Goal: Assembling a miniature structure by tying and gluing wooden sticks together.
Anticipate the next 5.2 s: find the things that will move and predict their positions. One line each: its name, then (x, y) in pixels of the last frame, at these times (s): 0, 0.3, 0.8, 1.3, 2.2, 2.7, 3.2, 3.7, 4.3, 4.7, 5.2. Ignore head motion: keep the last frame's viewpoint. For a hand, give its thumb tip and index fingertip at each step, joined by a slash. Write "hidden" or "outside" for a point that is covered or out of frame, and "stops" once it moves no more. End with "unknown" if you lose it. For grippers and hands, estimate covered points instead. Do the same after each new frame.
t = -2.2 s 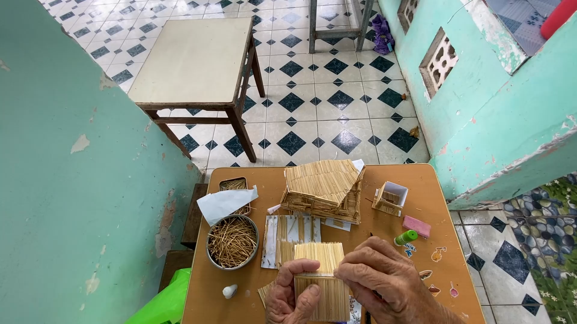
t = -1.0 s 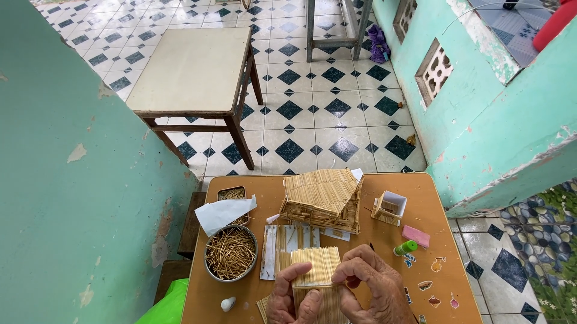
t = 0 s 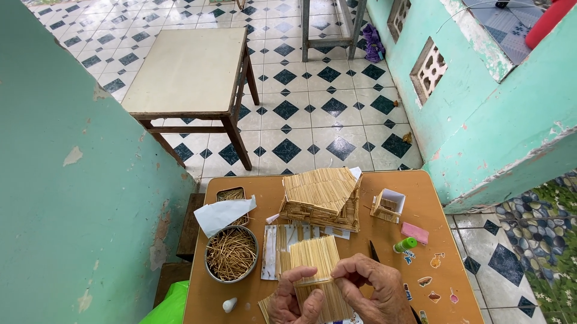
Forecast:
folded wooden stick roof panel: (319, 280) (319, 282) (319, 285) (315, 284) (318, 285) (318, 286) (323, 289) (323, 290) stops
single thin wooden stick: (317, 282) (319, 286) (330, 287) (327, 286) (323, 288) (329, 287) (329, 289) (328, 292) (326, 292) (328, 294) (330, 294)
left hand: (319, 291)/(313, 273) (329, 289)/(327, 280) (330, 287)/(324, 286) (325, 287)/(319, 286) (328, 286)/(323, 283) (329, 287)/(322, 282) (322, 290)/(326, 282) (334, 291)/(330, 287) (331, 294)/(327, 287) stops
right hand: (338, 280)/(334, 275) (337, 283)/(334, 283) (333, 289)/(338, 286) (342, 293)/(339, 282) (340, 287)/(335, 289) (344, 293)/(342, 286) (347, 287)/(343, 292) (345, 287)/(341, 291) (342, 288)/(339, 290) (340, 292)/(339, 292) (353, 287)/(348, 285)

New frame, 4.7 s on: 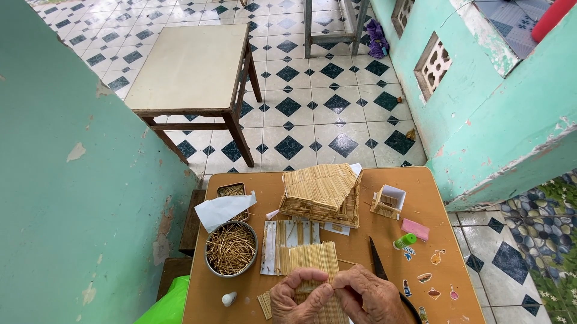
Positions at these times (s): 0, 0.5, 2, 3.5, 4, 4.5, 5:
right hand: (337, 286)/(336, 286) (350, 282)/(345, 279) (343, 278)/(333, 281) (338, 278)/(341, 270) (336, 279)/(332, 279) (335, 273)/(329, 275) (325, 275)/(325, 274)

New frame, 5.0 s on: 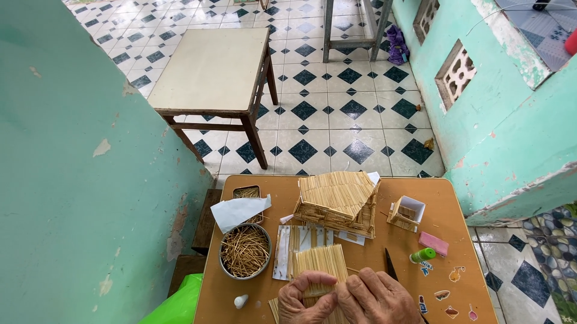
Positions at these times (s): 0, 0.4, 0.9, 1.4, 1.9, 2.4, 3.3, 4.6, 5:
folded wooden stick roof panel: (325, 289) (323, 285) (329, 285) (328, 287) (328, 287) (330, 288) (333, 289) (334, 289) (336, 292)
single thin wooden stick: hidden hidden hidden hidden (335, 290) (337, 291) (341, 290) (342, 289) (346, 294)
right hand: (342, 285)/(343, 283) (331, 289)/(336, 282) (336, 287)/(341, 281) (339, 290)/(341, 282) (341, 293)/(343, 286) (345, 299)/(346, 288) (348, 313)/(349, 286) (346, 288)/(349, 287) (356, 283)/(357, 284)

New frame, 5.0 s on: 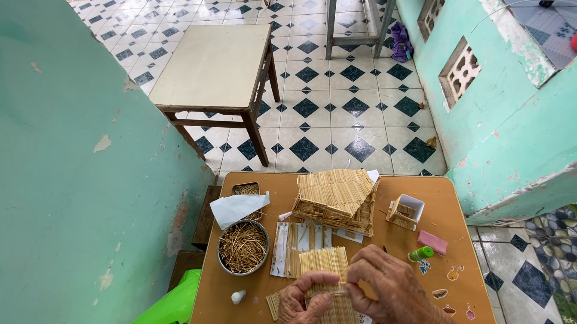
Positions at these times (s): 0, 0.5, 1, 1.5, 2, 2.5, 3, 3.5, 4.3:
folded wooden stick roof panel: (327, 290) (341, 297) (358, 307) (366, 275) (364, 271) (357, 272) stops
single thin wooden stick: (340, 292) (377, 297) (374, 300) (376, 291) (379, 282) (381, 274) (357, 291) (343, 287) (320, 279)
left hand: (329, 295)/(335, 280) (342, 305)/(335, 271) outside/(340, 274) (351, 283)/(347, 250) (357, 299)/(347, 255) (355, 304)/(352, 278) (359, 293)/(356, 290) (347, 294)/(347, 290) (308, 286)/(318, 278)
right hand: (351, 281)/(351, 282) (383, 294)/(381, 301) (378, 302)/(380, 308) (379, 264)/(378, 274) (382, 272)/(380, 278) (385, 277)/(385, 284) (363, 292)/(362, 296) (350, 292)/(348, 299) (323, 284)/(324, 280)

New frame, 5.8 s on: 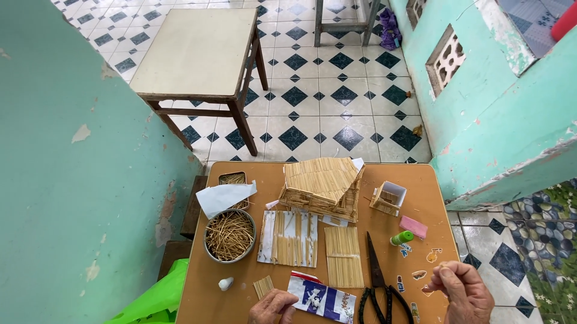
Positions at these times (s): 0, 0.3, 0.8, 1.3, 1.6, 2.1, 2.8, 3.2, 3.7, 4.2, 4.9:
pale blue-white paper scrap: (224, 197) (224, 197) (224, 197) (224, 197) (224, 197) (224, 197) (228, 194) (150, 173) (305, 302) (324, 309) (321, 307)
single thin wooden stick: (436, 271) (404, 273) (376, 283) (351, 292) (360, 284) (361, 279) (358, 279) (365, 273) (330, 290) (331, 283) hidden
left hand: (294, 303)/(297, 301) (295, 300)/(296, 296) (299, 316)/(299, 309) (299, 310)/(298, 308) (292, 294)/(295, 289) (241, 183)/(259, 167) (256, 179)/(254, 179) (180, 177)/(183, 179) (318, 285)/(316, 282) (331, 286)/(328, 277) (329, 282)/(327, 285)
right hand: (446, 268)/(443, 267) (407, 277)/(403, 275) (348, 299)/(352, 302) (355, 292)/(358, 296) (362, 286)/(361, 289) (363, 279)/(363, 279) (359, 282)/(358, 280) (367, 276)/(365, 276) (334, 292)/(334, 285) (332, 287)/(335, 281) (329, 290)/(333, 285)

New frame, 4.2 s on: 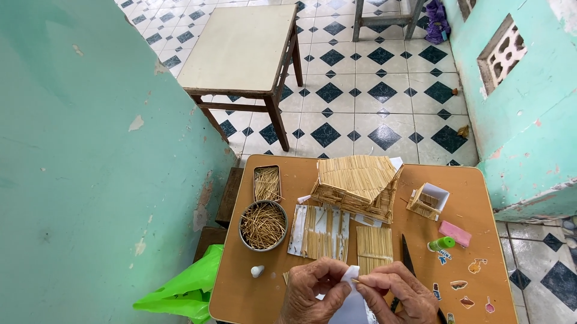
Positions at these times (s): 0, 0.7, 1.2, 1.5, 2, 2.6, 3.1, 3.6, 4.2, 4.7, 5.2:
pale blue-white paper scrap: (350, 300) (346, 298) (353, 295) (356, 299) (356, 304) (352, 299) (354, 294) (355, 293) (356, 289) (360, 283) (341, 276)
single thin wooden stick: (355, 281) hidden hidden hidden (347, 292) hidden hidden hidden (358, 277) hidden hidden
left hand: (355, 284)/(353, 275) (353, 279)/(351, 282) (357, 289)/(352, 287) (357, 302)/(352, 299) (347, 294)/(348, 291) (353, 286)/(350, 288) (353, 279)/(351, 280) (356, 282)/(354, 285) (356, 274)/(354, 279) (358, 271)/(355, 274) (326, 262)/(326, 262)
right hand: (356, 285)/(359, 279) (353, 288)/(357, 284) (355, 282)/(357, 282) (359, 303)/(354, 295) (353, 298)/(357, 297) (353, 293)/(357, 276) (360, 290)/(356, 271) (359, 278)/(359, 278) (358, 284)/(358, 271) (363, 269)/(361, 273) (381, 261)/(366, 240)

